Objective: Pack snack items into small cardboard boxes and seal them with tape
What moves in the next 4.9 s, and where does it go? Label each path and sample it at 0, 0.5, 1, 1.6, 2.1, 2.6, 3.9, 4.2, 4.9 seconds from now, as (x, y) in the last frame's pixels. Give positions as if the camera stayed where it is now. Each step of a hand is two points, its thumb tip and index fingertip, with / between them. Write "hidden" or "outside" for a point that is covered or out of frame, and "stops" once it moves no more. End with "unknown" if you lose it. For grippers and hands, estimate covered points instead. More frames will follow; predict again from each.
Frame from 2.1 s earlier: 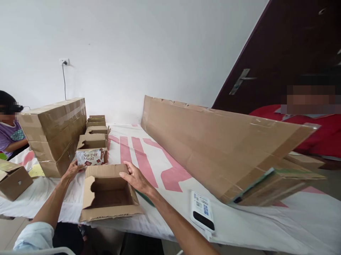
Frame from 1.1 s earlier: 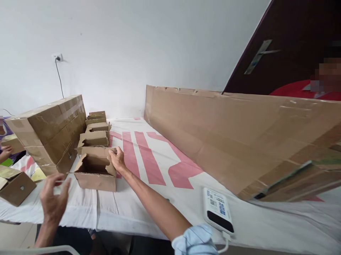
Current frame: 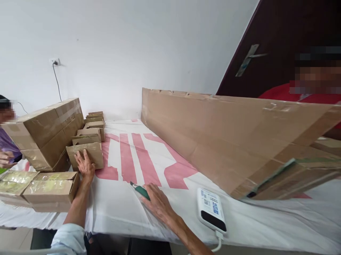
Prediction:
open empty cardboard box: (86, 154) (74, 166) stops
green utility knife: (141, 191) (140, 193) (141, 194) (117, 195) (108, 200) (115, 207) (66, 207) (90, 197) (141, 198)
small taped cardboard box: (53, 191) (53, 191) (60, 194) (87, 201) (90, 205) (90, 213) (87, 215) (91, 212) (94, 208)
left hand: (94, 164)/(85, 149) (96, 176)/(90, 158) (63, 200)/(73, 174) (61, 191)/(64, 188) (63, 202)/(68, 191) (68, 214)/(69, 202) (67, 216)/(72, 205) (68, 214)/(72, 203) (73, 231)/(75, 187)
right hand: (143, 196)/(141, 190) (146, 196)/(144, 196) (146, 196)/(143, 192) (122, 196)/(121, 193) (117, 201)/(115, 196) (123, 207)/(120, 202) (80, 198)/(87, 197) (100, 189)/(106, 192) (144, 200)/(144, 197)

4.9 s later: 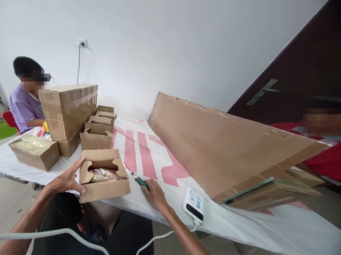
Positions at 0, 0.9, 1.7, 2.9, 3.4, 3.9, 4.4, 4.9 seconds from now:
green utility knife: (140, 181) (146, 186) stops
red rice cracker bag: (104, 174) (99, 175) (103, 172) (110, 151) (112, 151) (108, 141) (108, 132) (105, 137)
left hand: (84, 190)/(87, 159) (85, 191)/(87, 159) (88, 188)/(86, 156) (91, 165)/(103, 156) (94, 165)/(103, 155) (97, 141)/(96, 134) (95, 140)/(91, 139) (97, 146)/(93, 144)
right hand: (142, 183)/(142, 182) (112, 181)/(113, 179) (114, 165)/(113, 169) (124, 139)/(119, 139) (125, 147)/(123, 134) (132, 126)/(124, 125) (118, 136)/(117, 134) (115, 136)/(112, 135)

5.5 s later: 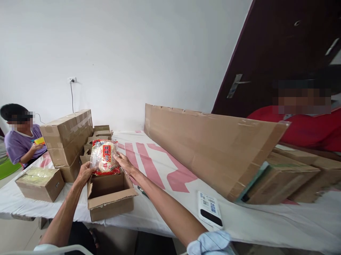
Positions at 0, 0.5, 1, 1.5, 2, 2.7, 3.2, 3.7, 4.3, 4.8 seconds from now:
small taped cardboard box: (110, 196) (110, 196) (115, 192) (130, 192) (134, 189) (142, 179) (143, 175) (147, 179) (136, 176) (105, 163)
red rice cracker bag: (104, 157) (104, 148) (86, 137) (95, 158) (99, 166) (100, 158) (103, 148) (105, 149) (105, 144) (105, 144)
left hand: (99, 168)/(96, 165) (99, 158)/(97, 156) (82, 150)/(79, 151) (90, 167)/(87, 169) (92, 176)/(84, 171) (105, 168)/(93, 158) (109, 157)/(97, 147) (110, 158)/(100, 147) (115, 170)/(115, 162) (99, 167)/(101, 170)
right hand: (112, 154)/(110, 152) (113, 147)/(111, 141) (120, 177)/(118, 164) (145, 177)/(136, 169) (148, 179)/(142, 169) (160, 172)/(153, 166) (163, 170)/(157, 165) (167, 172)/(161, 169) (153, 168)/(149, 163) (125, 167)/(124, 162)

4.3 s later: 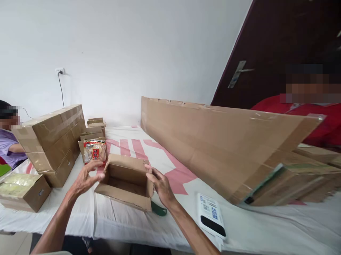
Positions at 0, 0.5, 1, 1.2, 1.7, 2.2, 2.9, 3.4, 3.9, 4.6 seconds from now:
green utility knife: (158, 209) (151, 205) (143, 200) (144, 201) (144, 202) (143, 199) (145, 201) (145, 199) (127, 195) (127, 192)
small taped cardboard box: (127, 183) (93, 166) (93, 166) (91, 168) (89, 168) (89, 163) stops
small taped cardboard box: (25, 192) (25, 192) (25, 192) (25, 192) (25, 192) (25, 192) (28, 193) (60, 201) (100, 197) (106, 195)
left hand: (104, 175)/(104, 165) (88, 170)/(90, 174) (89, 172)/(92, 169) (86, 171)/(89, 170) (86, 177)/(89, 167) (88, 166)/(91, 163) (18, 184)/(8, 183) (46, 199)/(36, 197) (73, 204)/(74, 195) (81, 196)/(81, 192)
right hand: (146, 172)/(143, 166) (116, 171)/(115, 165) (147, 205)/(146, 203) (147, 203)/(147, 203) (147, 203)/(147, 203) (147, 203)/(147, 203) (147, 204)/(147, 203) (147, 203)/(147, 202) (128, 195)/(125, 195) (128, 196)/(125, 191)

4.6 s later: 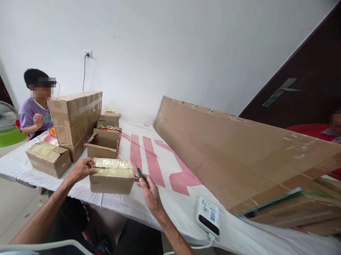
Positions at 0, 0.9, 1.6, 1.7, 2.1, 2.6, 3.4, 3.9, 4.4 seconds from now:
green utility knife: (141, 174) (133, 165) (143, 163) (142, 163) (140, 161) (133, 160) (107, 162) (111, 163) (132, 165)
left hand: (95, 170)/(95, 166) (91, 169)/(92, 171) (94, 168)/(92, 166) (94, 168)/(92, 166) (93, 170)/(92, 167) (97, 175)/(102, 168) (100, 177)/(104, 168) stops
right hand: (140, 178)/(135, 175) (130, 169)/(128, 165) (134, 167)/(131, 164) (134, 167)/(131, 165) (136, 166)/(132, 166) (134, 163)/(130, 164) (112, 161)/(112, 165) (113, 164)/(120, 168) (134, 163)/(144, 169)

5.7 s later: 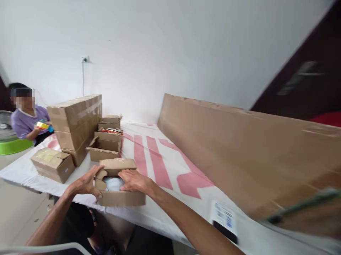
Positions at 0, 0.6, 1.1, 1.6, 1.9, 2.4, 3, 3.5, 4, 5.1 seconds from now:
small taped cardboard box: (120, 185) (123, 192) (125, 186) (127, 192) (128, 194) (125, 202) (140, 195) stops
pink wet wipes pack: (113, 184) (122, 193) (126, 190) (130, 187) (137, 178) (122, 175) (110, 158) (120, 153) (116, 139) (117, 135)
left hand: (103, 198)/(106, 166) (109, 219)/(107, 173) (110, 222)/(109, 175) (108, 208)/(108, 170) (108, 201)/(107, 165) (117, 189)/(112, 160) (105, 165)/(102, 149) (113, 167)/(107, 140) (110, 145)/(109, 134) (106, 132)/(110, 130)
right hand: (123, 190)/(122, 185) (130, 196)/(122, 190) unknown

